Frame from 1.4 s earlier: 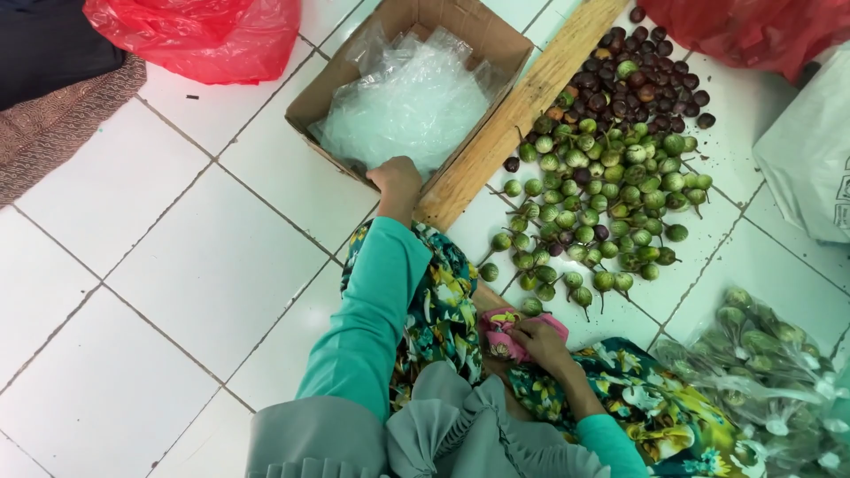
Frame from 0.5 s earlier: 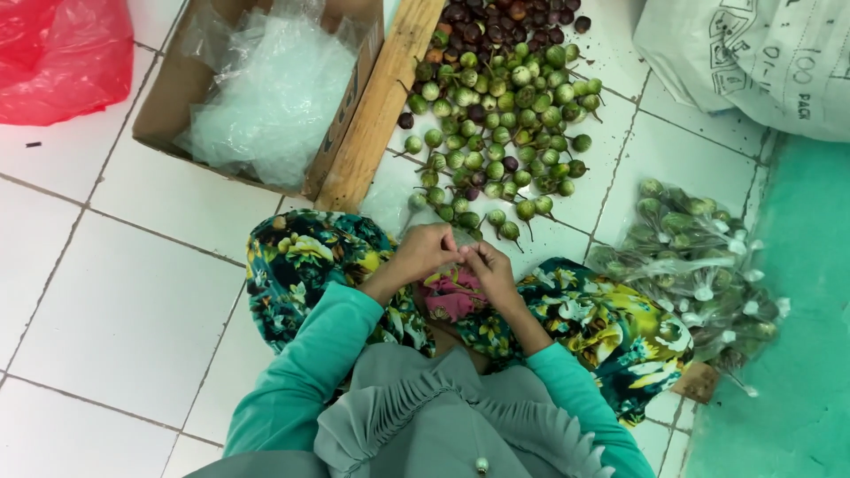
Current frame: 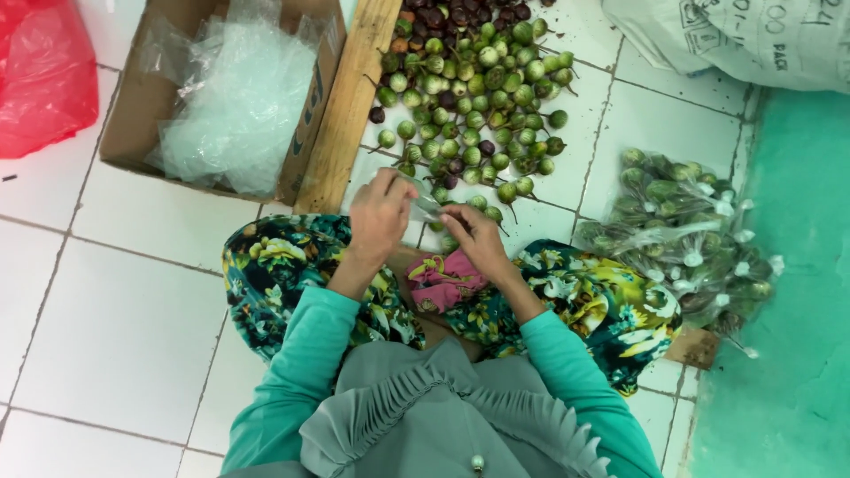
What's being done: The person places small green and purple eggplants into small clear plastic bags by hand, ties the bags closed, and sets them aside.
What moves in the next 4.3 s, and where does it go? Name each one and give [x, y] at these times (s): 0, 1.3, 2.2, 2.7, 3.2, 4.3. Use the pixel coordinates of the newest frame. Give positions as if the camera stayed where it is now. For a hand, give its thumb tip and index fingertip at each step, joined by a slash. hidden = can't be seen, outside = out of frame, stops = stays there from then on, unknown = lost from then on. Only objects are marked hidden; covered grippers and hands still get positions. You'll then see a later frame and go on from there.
small clear plastic bag: [422, 202] [383, 194] stops
knotted bag of green eggplants: hidden [627, 251] [643, 215] [615, 229] [615, 253] [621, 234]
left hand: [399, 188]/[407, 196] [636, 230]/[623, 249] [614, 203]/[613, 204] [613, 216]/[615, 217] [626, 242]/[631, 239] [628, 220]/[636, 216]
right hand: [442, 216]/[438, 209] [646, 260]/[640, 272] [646, 223]/[670, 199] [630, 224]/[623, 214] [628, 233]/[631, 227] [636, 226]/[636, 218]

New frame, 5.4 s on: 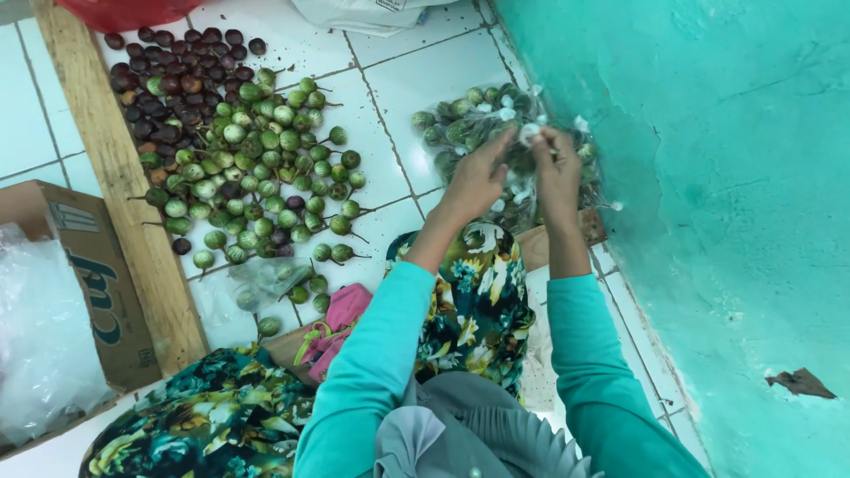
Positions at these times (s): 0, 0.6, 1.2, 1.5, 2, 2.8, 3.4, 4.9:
pink patterned cloth: [335, 329] [335, 329] [335, 329] [337, 346] [340, 342] [367, 309] [306, 287] [281, 289]
small clear plastic bag: [252, 289] [252, 289] [252, 289] [240, 283] [162, 326] [178, 341] stops
knotted bag of green eggplants: [523, 151] [525, 184] hidden hidden hidden hidden hidden hidden
small green eggplant: hidden hidden hidden hidden hidden [347, 244] [286, 294] [327, 290]
left hand: [505, 162]/[515, 125] [512, 200]/[518, 181] [289, 283]/[292, 248] [168, 315]/[171, 293] [61, 351]/[32, 345] [362, 256]/[367, 244] [271, 294]/[279, 281] [313, 286]/[326, 276]
right hand: [536, 139]/[528, 134] [539, 163]/[543, 154] [350, 223]/[348, 211] [326, 316]/[332, 313] [332, 369]/[324, 353] [347, 370]/[344, 353] [319, 306]/[320, 277] [287, 300]/[305, 301]

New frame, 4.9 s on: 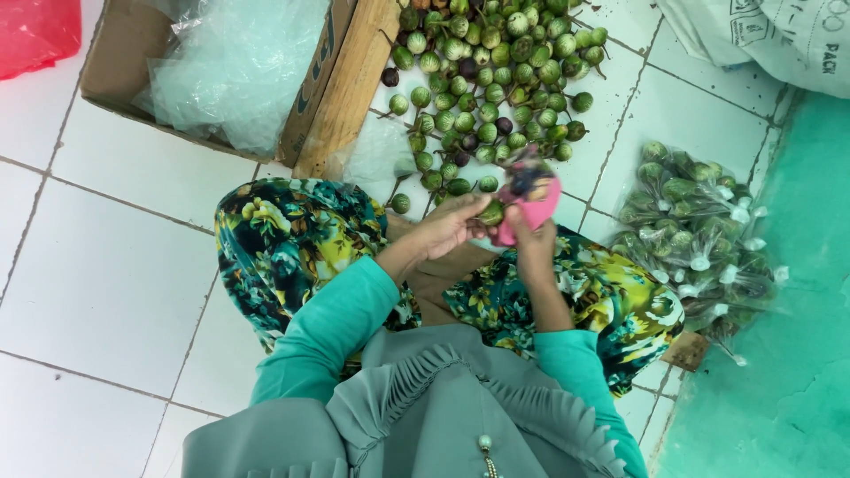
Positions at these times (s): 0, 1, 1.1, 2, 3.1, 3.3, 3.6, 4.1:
pink patterned cloth: [529, 197] [500, 195] [520, 202] [390, 281] stops
small clear plastic bag: [376, 153] [376, 153] [376, 153] [353, 146] [384, 175] [385, 178] [385, 190] [376, 158]
small green eggplant: [490, 212] [481, 196] [490, 233] [344, 171] [378, 164] [383, 163] [380, 180] hidden
left hand: [487, 201]/[496, 200] [487, 215]/[492, 208] [491, 221]/[500, 214] [354, 182]/[341, 145] [376, 152]/[376, 144] [371, 156]/[375, 149] [377, 156]/[383, 157] [365, 127]/[368, 123]
right hand: [501, 203]/[507, 215] [506, 219]/[509, 197] [527, 217]/[523, 204] [356, 159]/[351, 162] [404, 155]/[398, 155] [405, 157]/[396, 149] [387, 169]/[385, 164] [408, 151]/[392, 137]

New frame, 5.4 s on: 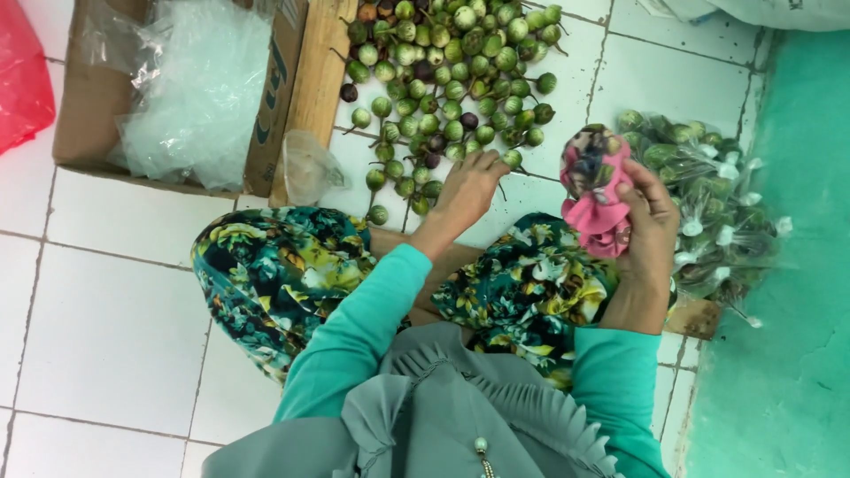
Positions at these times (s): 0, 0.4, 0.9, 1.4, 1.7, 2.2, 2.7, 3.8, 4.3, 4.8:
pink patterned cloth: [596, 190] [621, 185] [540, 185] [538, 224] [485, 231] [547, 195] [490, 203] [432, 263] [432, 263] [405, 260]
small clear plastic bag: [312, 167] [312, 167] [312, 167] [312, 167] [312, 167] [312, 167] [312, 167] [312, 167] [330, 160] [305, 177]
small green eggplant: hidden [491, 159] [500, 183] [494, 214] [464, 209] [484, 222] [473, 223] [303, 175] [304, 187] hidden
left hand: [493, 183]/[506, 171] [489, 178]/[496, 172] [498, 181]/[498, 175] [483, 202]/[498, 200] [481, 202]/[476, 188] [483, 225]/[475, 180] [480, 233]/[459, 177] [316, 180]/[287, 147] [296, 172]/[286, 142] [266, 162]/[262, 144]
right hand: [622, 182]/[633, 158] [652, 180]/[655, 167] [536, 187]/[556, 147] [547, 191]/[525, 182] [486, 205]/[489, 205] [588, 178]/[569, 166] [481, 202]/[475, 190] [343, 155]/[310, 151] [346, 154]/[344, 158] [410, 270]/[396, 249]

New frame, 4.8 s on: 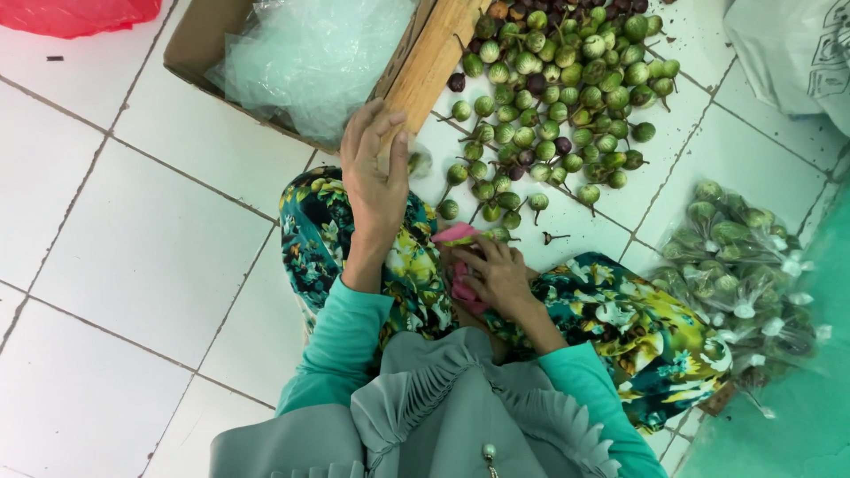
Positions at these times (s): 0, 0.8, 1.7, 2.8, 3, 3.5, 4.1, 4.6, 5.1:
pink patterned cloth: [462, 263] [610, 237] [586, 244] [538, 235] [545, 245] [547, 241] [548, 244] [550, 274] [489, 295]
small clear plastic bag: [412, 157] [417, 186] stops
small green eggplant: [448, 210] [452, 200] [518, 225] [524, 230] [526, 233] [521, 239] [522, 225] [521, 258] [461, 269]
left hand: [396, 134]/[401, 114] [453, 215]/[453, 212] [512, 215]/[518, 215] [521, 238]/[528, 219] [529, 247]/[535, 228] [524, 232]/[530, 239] [516, 210]/[532, 228] [524, 251]/[525, 240] [476, 280]/[463, 249]
right hand: [462, 274]/[454, 249] [622, 237]/[646, 205] [604, 240]/[618, 209] [536, 241]/[566, 210] [548, 234]/[580, 211] [539, 244]/[574, 209] [538, 255]/[570, 218] [539, 256]/[560, 225] [488, 265]/[482, 250]

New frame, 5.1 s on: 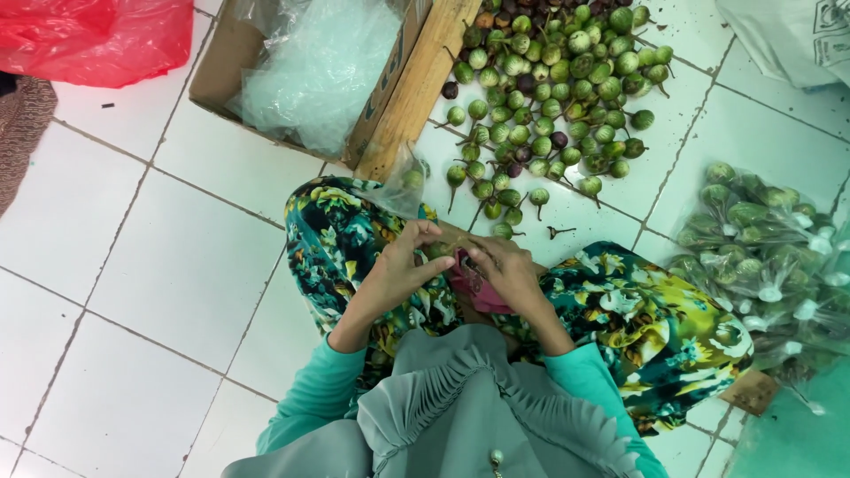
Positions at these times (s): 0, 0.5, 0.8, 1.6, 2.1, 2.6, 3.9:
small clear plastic bag: [401, 182] [401, 182] [401, 182] [417, 175] [434, 187] [399, 164] [521, 280]
small green eggplant: [434, 248] hidden hidden [484, 238] [451, 180] hidden hidden
left hand: [450, 259]/[439, 232] [442, 242]/[444, 230] [436, 231]/[442, 225] [403, 172]/[401, 173] [429, 170]/[426, 185] [397, 137]/[390, 152] [550, 319]/[576, 254]
right hand: [469, 249]/[465, 237] [462, 220]/[450, 219] [460, 230]/[458, 220] [475, 245]/[477, 228] [449, 192]/[472, 175] [401, 150]/[398, 138] [513, 152]/[511, 140]

